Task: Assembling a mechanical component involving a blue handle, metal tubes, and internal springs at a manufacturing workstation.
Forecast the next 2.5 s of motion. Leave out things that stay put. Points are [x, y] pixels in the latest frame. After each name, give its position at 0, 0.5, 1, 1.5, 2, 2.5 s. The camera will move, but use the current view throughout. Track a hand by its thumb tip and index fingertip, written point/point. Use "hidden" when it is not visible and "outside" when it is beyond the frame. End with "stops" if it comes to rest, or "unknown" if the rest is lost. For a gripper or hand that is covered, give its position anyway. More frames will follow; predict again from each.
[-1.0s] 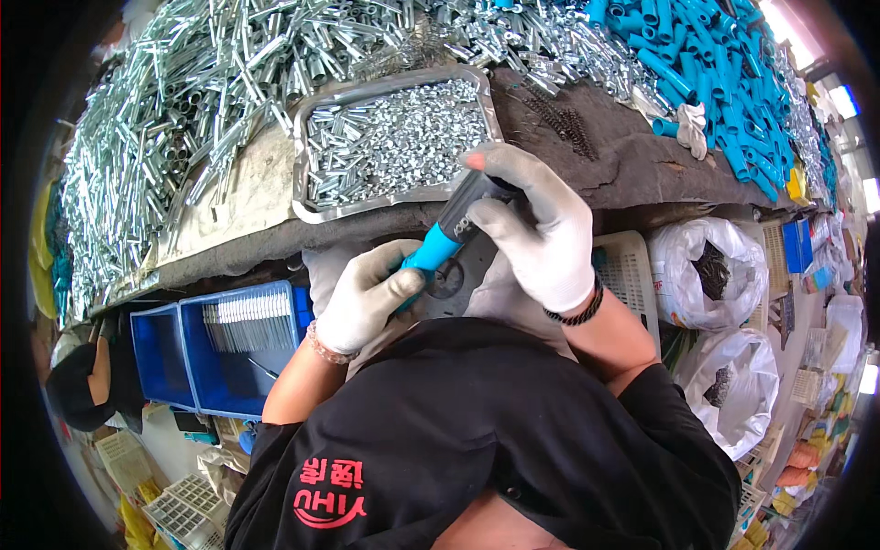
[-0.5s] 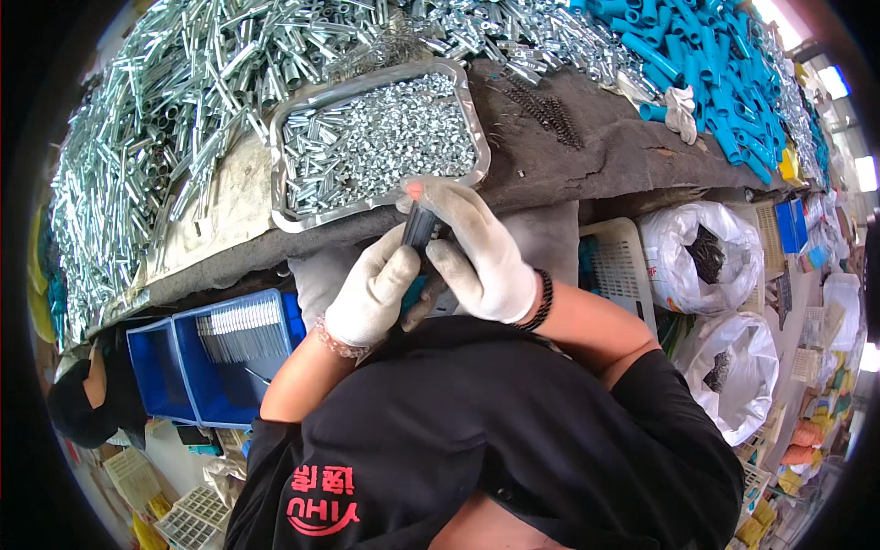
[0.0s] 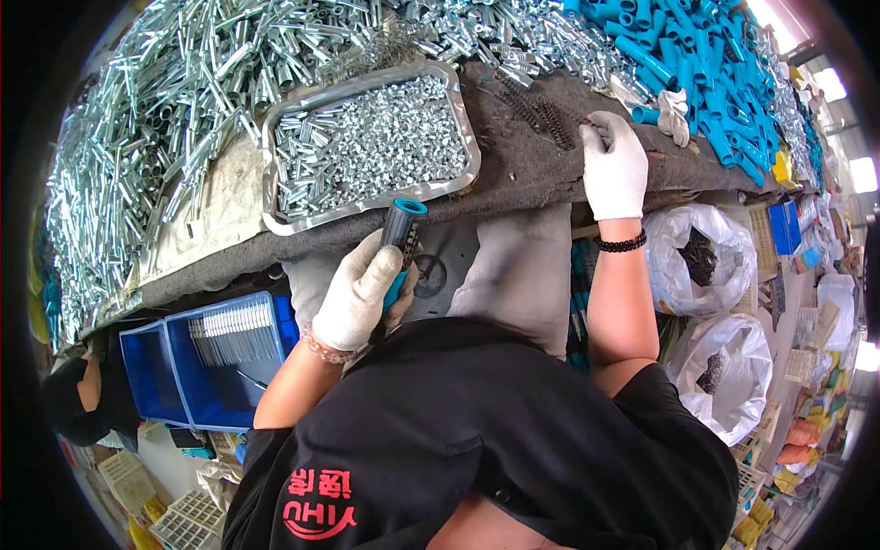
blue tube handle with black grip: [397, 247] [416, 274] [295, 226] [249, 218] [320, 268] [331, 363]
dark coil spring: hidden [471, 248] [298, 193] [246, 184] [352, 213] hidden
blue angled plastic handle: hidden hidden hidden hidden [422, 125] [377, 314]
left hand: [395, 241]/[416, 248] [431, 310]/[418, 253] [276, 249]/[320, 232] [225, 232]/[283, 220] [339, 296]/[324, 254] [324, 379]/[345, 365]
right hand: [584, 132]/[591, 123] [483, 258]/[489, 244] outside outside [417, 130]/[416, 112] [415, 297]/[355, 288]

